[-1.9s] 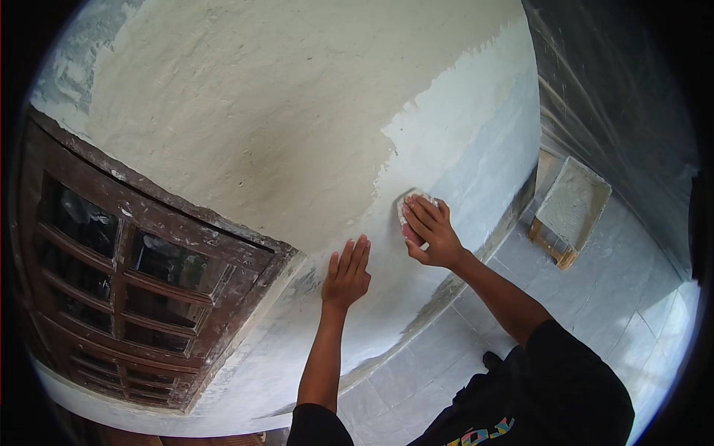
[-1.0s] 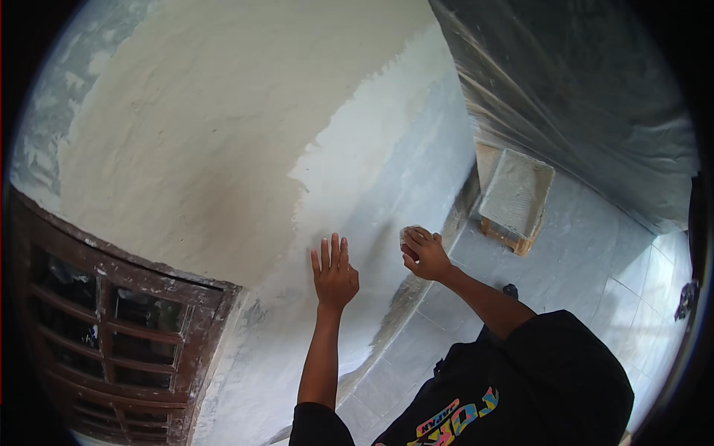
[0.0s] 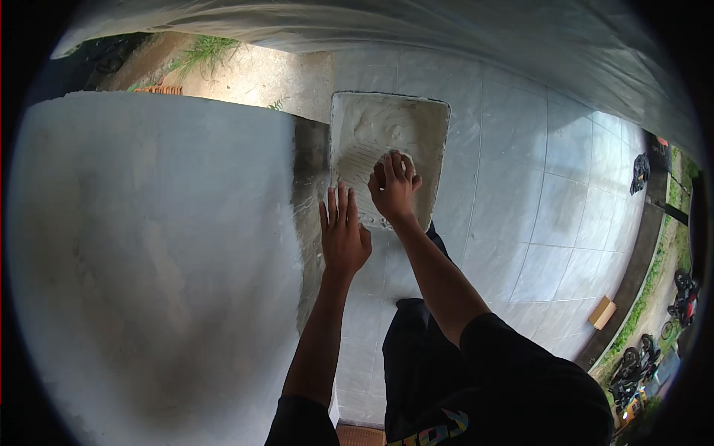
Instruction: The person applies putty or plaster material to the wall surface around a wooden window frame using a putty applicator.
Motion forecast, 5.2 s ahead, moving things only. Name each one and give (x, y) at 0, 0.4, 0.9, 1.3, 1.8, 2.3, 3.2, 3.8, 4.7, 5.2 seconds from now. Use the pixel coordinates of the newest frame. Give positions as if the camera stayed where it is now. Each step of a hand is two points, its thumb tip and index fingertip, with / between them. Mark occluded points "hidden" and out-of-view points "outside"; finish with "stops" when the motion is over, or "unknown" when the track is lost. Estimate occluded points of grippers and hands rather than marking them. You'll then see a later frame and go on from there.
red putty applicator: (397, 168) (395, 165) (398, 162) (388, 190) (343, 248) (228, 420) (215, 442) (197, 443) outside outside
left hand: (358, 227)/(350, 191) (355, 232)/(347, 198) (359, 243)/(349, 212) (346, 257)/(331, 225) (307, 323)/(276, 300) (272, 415)/(246, 414) (245, 440)/(229, 438) (244, 440)/(228, 437) (245, 440)/(228, 439) (247, 442)/(232, 442)
right hand: (373, 177)/(387, 154) (368, 173)/(383, 151) (371, 172)/(384, 155) (375, 192)/(382, 184) (339, 230)/(324, 229) (227, 430)/(211, 408) (230, 441)/outside (211, 441)/outside outside outside

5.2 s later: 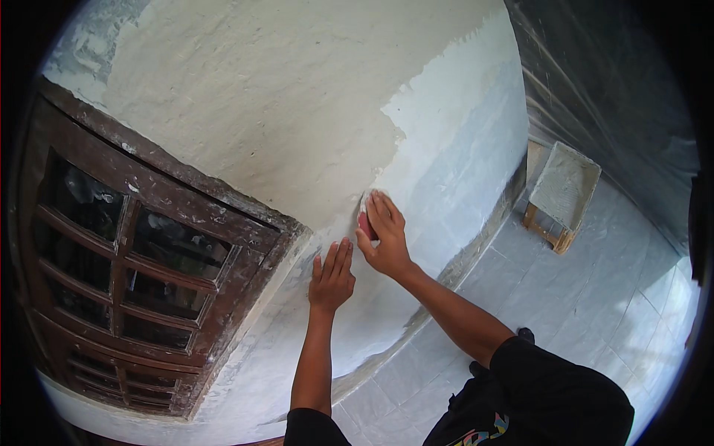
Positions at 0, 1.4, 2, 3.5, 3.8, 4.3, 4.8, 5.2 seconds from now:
red putty applicator: (368, 215) (344, 224) (380, 205) (398, 154) (356, 246) (362, 251) (474, 253) (550, 226)
left hand: (343, 270)/(347, 244) (343, 272)/(344, 247) (344, 268)/(346, 243) (346, 268)/(348, 242) (344, 274)/(347, 249) (331, 301)/(335, 276) (429, 277)/(432, 249) (526, 230)/(533, 203)
right hand: (359, 231)/(369, 199) (336, 246)/(338, 213) (372, 220)/(381, 190) (384, 163)/(400, 136) (346, 262)/(354, 235) (356, 266)/(359, 241) (469, 258)/(470, 247) (546, 226)/(545, 222)

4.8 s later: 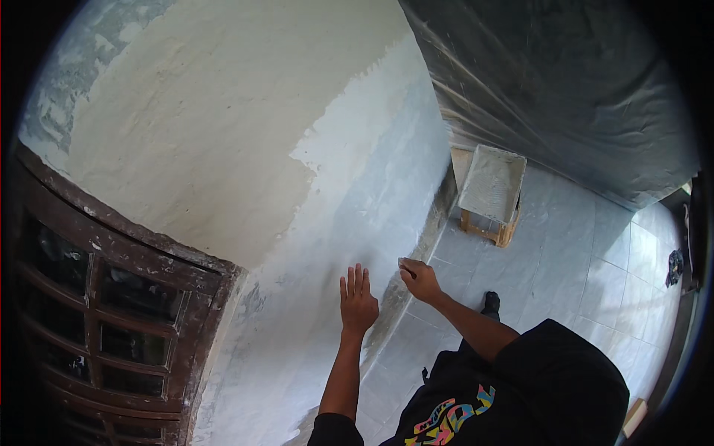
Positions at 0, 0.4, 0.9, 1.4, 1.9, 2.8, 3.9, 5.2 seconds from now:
red putty applicator: (406, 266) (479, 225) (506, 201) (499, 193) (497, 195) (505, 191) (395, 208) (322, 172)
left hand: (368, 296)/(364, 270) (454, 234)/(456, 209) (475, 223)/(480, 201) (476, 208)/(483, 191) (473, 217)/(479, 202) (474, 191)/(474, 172) (394, 254)/(368, 239) (298, 282)/(293, 259)
right hand: (402, 272)/(401, 262) (474, 226)/(473, 222) (501, 201)/(504, 198) (489, 197)/(497, 188) (484, 198)/(492, 189) (511, 179)/(503, 185) (398, 186)/(382, 199) (326, 195)/(313, 173)

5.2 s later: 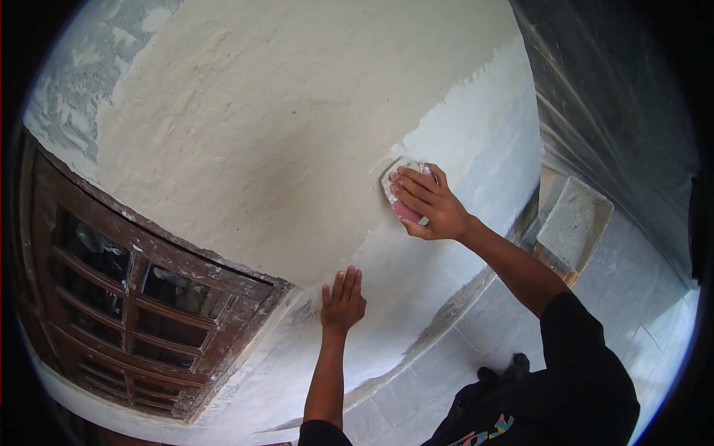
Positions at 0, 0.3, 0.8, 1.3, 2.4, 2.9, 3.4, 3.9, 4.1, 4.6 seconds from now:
red putty applicator: (406, 191) (414, 208) (409, 198) (409, 197) (399, 196) (398, 219) (399, 219) (390, 235) (393, 222) (406, 216)
right hand: (405, 218)/(395, 192) (410, 235)/(402, 211) (405, 227)/(397, 201) (404, 225)/(396, 200) (396, 221)/(389, 197) (392, 243)/(384, 220) (393, 246)/(388, 223) (387, 260)/(379, 241) (390, 255)/(381, 235) (402, 246)/(394, 223)

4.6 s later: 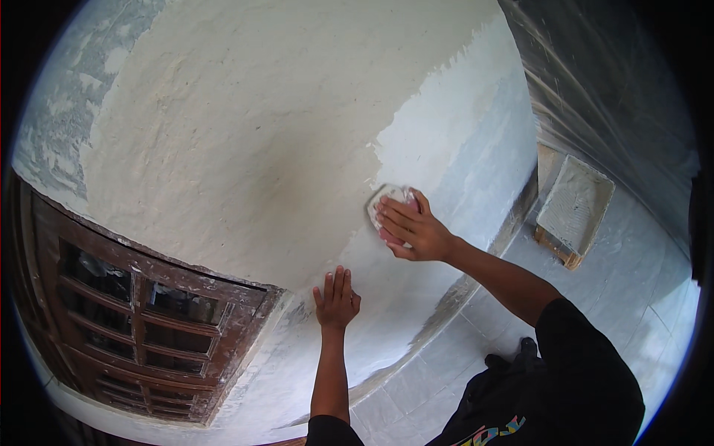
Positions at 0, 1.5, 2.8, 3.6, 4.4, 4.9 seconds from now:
red putty applicator: (392, 212) (383, 249) (548, 278) (579, 220) (575, 211) (577, 245)
left hand: (348, 291)/(345, 270) (347, 301)/(349, 281) (502, 276)/(506, 249) (551, 233)/(558, 214) (552, 223)/(556, 209) (548, 220)/(553, 204)
right hand: (390, 242)/(380, 220) (374, 268)/(375, 243) (556, 265)/(546, 262) (575, 216)/(578, 214) (563, 212)/(568, 207) (574, 238)/(574, 250)

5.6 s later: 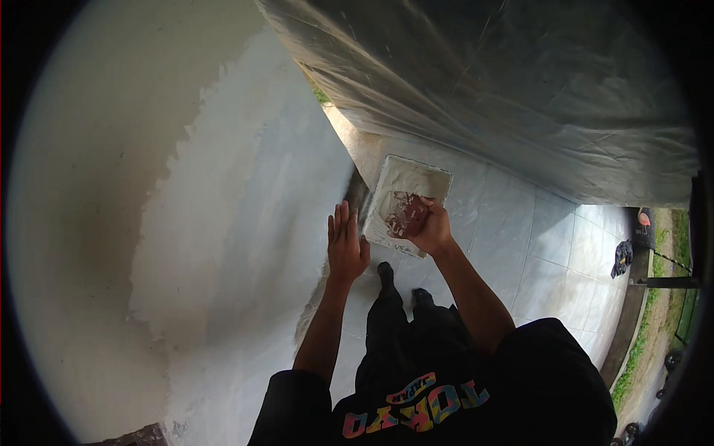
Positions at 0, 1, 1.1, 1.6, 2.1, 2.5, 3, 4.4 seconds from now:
red putty applicator: (407, 215) (184, 337) (182, 333) (175, 320) (187, 343) (184, 328) (198, 336) (154, 330)
left hand: (360, 238)/(353, 210) (207, 384)/(195, 365) (205, 383)/(195, 366) unknown
right hand: (423, 197)/(399, 194) (197, 348)/(172, 340) (194, 344)/(170, 339) (186, 343)/(167, 331) (189, 358)/(175, 341) (188, 346)/(173, 328) (199, 352)/(186, 332) (162, 339)/(152, 322)

